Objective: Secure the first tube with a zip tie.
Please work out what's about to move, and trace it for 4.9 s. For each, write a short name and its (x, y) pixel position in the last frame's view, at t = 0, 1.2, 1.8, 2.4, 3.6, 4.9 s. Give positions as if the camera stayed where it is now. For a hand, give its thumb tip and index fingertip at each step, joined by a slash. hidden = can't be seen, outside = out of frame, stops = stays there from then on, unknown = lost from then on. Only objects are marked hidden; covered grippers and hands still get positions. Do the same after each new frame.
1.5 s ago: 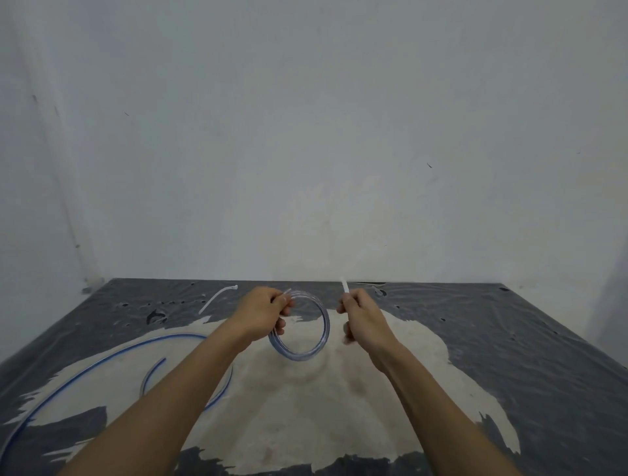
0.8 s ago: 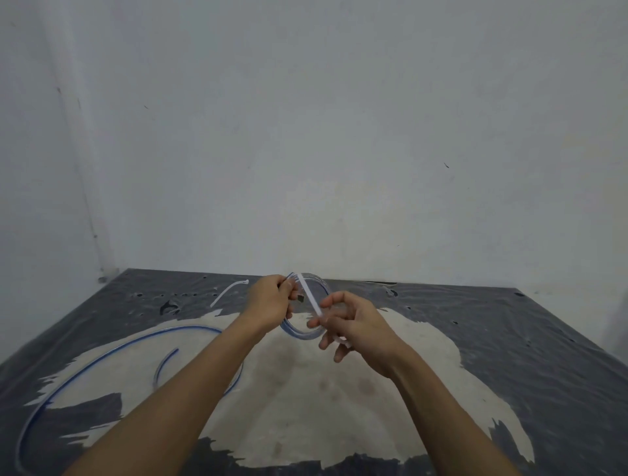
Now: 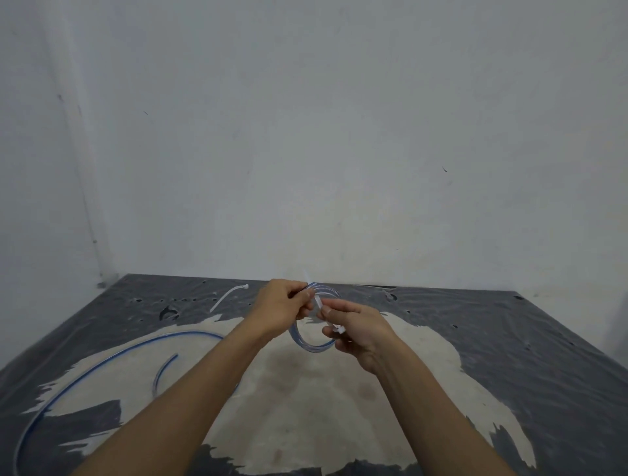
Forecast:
coiled clear blue tube: (314, 319) (320, 303) (324, 300) (321, 309) (311, 313) (314, 319)
white zip tie: (318, 303) (325, 281) (330, 275) (325, 289) (318, 294) (324, 301)
left hand: (309, 288)/(315, 297) (309, 303)/(315, 295) (311, 301)/(319, 291) (304, 306)/(318, 295) (307, 290)/(312, 287) (313, 282)/(322, 294)
right hand: (321, 310)/(318, 304) (328, 280)/(327, 275) (331, 275)/(331, 267) (325, 286)/(318, 291) (323, 296)/(320, 310) (326, 300)/(311, 309)

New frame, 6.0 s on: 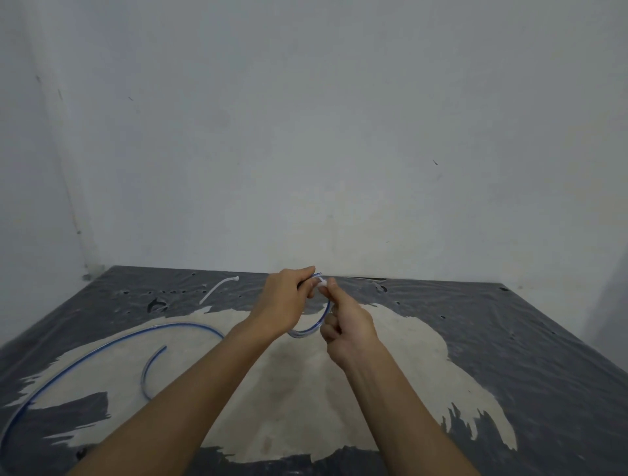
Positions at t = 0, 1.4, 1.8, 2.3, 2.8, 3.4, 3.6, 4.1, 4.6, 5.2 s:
coiled clear blue tube: (309, 306) (312, 301) (303, 282) (300, 289) (307, 281) (308, 287) (309, 292) (312, 325) (316, 323) (302, 310)
white zip tie: (322, 282) (313, 272) (279, 261) (284, 266) (319, 256) (322, 270) (324, 272) (321, 302) (323, 302) (316, 281)
left hand: (313, 275)/(318, 283) (303, 265)/(315, 265) (278, 260)/(287, 261) (271, 266)/(276, 264) (297, 276)/(301, 284) (288, 274)/(295, 277) (292, 277)/(297, 281) (308, 284)/(310, 286) (315, 287)/(319, 282) (308, 275)/(312, 272)
right hand: (327, 282)/(318, 291) (330, 266)/(316, 290) (327, 281)/(315, 288) (318, 309)/(313, 311) (322, 284)/(319, 284) (333, 298)/(331, 295) (332, 300)/(330, 299) (325, 291)/(315, 295) (324, 285)/(322, 294) (315, 286)/(311, 288)

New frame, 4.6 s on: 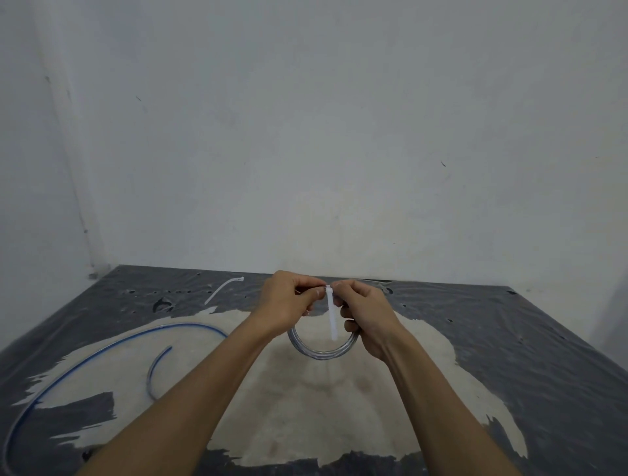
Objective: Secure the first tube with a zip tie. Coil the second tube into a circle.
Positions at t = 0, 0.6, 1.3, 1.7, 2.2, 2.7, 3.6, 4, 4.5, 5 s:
coiled clear blue tube: (323, 326) (309, 312) (309, 320) (312, 315) (307, 327) (312, 311) (302, 291) (310, 297) stops
white zip tie: (331, 304) (323, 283) (320, 293) (319, 291) (300, 292) (308, 284) (299, 273) (301, 279) stops
long clear blue tube: (137, 334) (137, 334) (137, 334) (137, 334) (137, 334) (137, 334) (137, 334) (105, 347) (120, 353) (285, 408)
left hand: (322, 289)/(326, 284) (315, 277)/(320, 274) (315, 288)/(322, 287) (316, 287)/(318, 292) (294, 301)/(299, 305) (276, 306)/(284, 317) (281, 325)/(285, 323) (188, 348)/(191, 350) (181, 378)/(177, 383) (284, 278)/(282, 292)
right hand: (332, 287)/(329, 296) (322, 288)/(318, 290) (325, 299)/(323, 298) (323, 295)/(317, 297) (325, 314)/(322, 314) (332, 311)/(330, 317) (313, 297)/(316, 294) (242, 346)/(232, 346) (220, 392)/(205, 370) (297, 291)/(291, 291)

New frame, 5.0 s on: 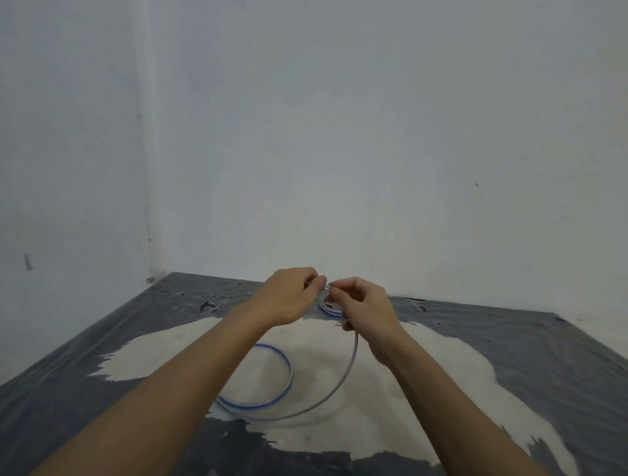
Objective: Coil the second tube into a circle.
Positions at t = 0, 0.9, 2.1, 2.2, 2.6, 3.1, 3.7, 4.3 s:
long clear blue tube: (319, 402) (391, 369) (448, 357) (442, 350) (369, 312) (375, 324) (365, 328) (365, 319)
left hand: (322, 276)/(319, 290) (278, 228)/(290, 228) (352, 302)/(352, 331) (356, 299)/(357, 324) (342, 287)/(348, 295) (349, 265)/(360, 291) (349, 267)/(357, 293) (350, 265)/(351, 284)
right hand: (334, 289)/(328, 289) (355, 295)/(364, 299) (381, 321)/(381, 314) (384, 310)/(381, 307) (384, 284)/(380, 288) (365, 273)/(357, 271) (359, 277)/(352, 274) (374, 265)/(370, 263)

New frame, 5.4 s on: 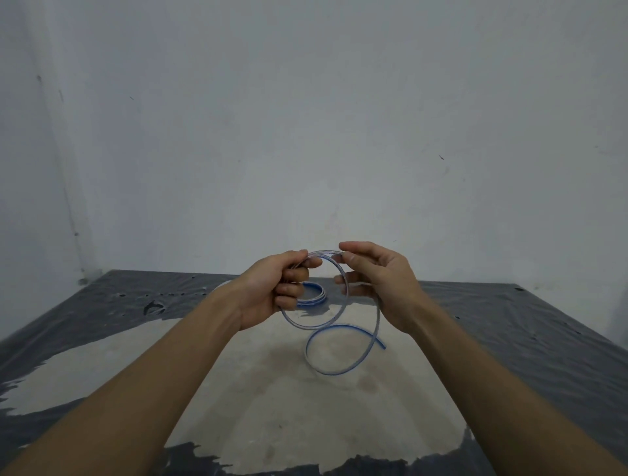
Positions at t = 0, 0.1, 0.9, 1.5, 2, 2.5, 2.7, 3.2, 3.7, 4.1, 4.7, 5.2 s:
long clear blue tube: (336, 310) (330, 304) (341, 290) (326, 278) (325, 284) (329, 310) (332, 319) (327, 315) (325, 307) (330, 308) (336, 306) (317, 274)
left hand: (305, 253)/(315, 266) (293, 246)/(309, 256) (273, 215)/(288, 220) (322, 272)/(316, 288) (315, 279)/(327, 293) (316, 275)/(322, 285) (327, 279)/(328, 288) (324, 277)/(328, 292) (315, 256)/(314, 279) (318, 259)/(329, 279) (324, 265)/(337, 284) (289, 236)/(305, 244)
right hand: (346, 257)/(340, 248) (344, 266)/(337, 259) (346, 289)/(352, 303) (319, 307)/(314, 305) (342, 258)/(343, 279) (348, 263)/(344, 270) (331, 274)/(327, 274) (330, 263)/(333, 263) (344, 254)/(339, 263) (338, 261)/(330, 267) (351, 262)/(342, 267) (349, 287)/(339, 283)

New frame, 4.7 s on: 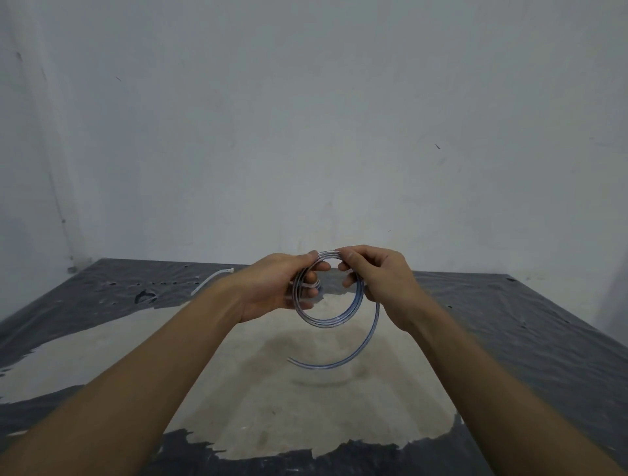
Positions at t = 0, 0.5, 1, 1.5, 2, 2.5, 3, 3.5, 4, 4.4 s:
long clear blue tube: (330, 294) (311, 262) (313, 254) (315, 250) (307, 306) (296, 326) (328, 283) (322, 283) (319, 287) (320, 297)
left hand: (318, 253)/(332, 273) (283, 224)/(300, 232) (282, 225)/(300, 229) (289, 225)/(306, 227) (310, 254)/(320, 276) (280, 231)/(298, 276) (246, 254)/(259, 281) (289, 269)/(295, 261) (290, 264)/(306, 261) (298, 259)/(310, 275)
right hand: (345, 251)/(337, 255) (343, 276)/(333, 272) (339, 272)/(330, 268) (342, 271)/(338, 270) (332, 281)/(319, 258) (318, 296)/(307, 283) (357, 274)/(354, 265) (346, 279)/(342, 273) (339, 274)/(335, 269) (341, 274)/(335, 272)

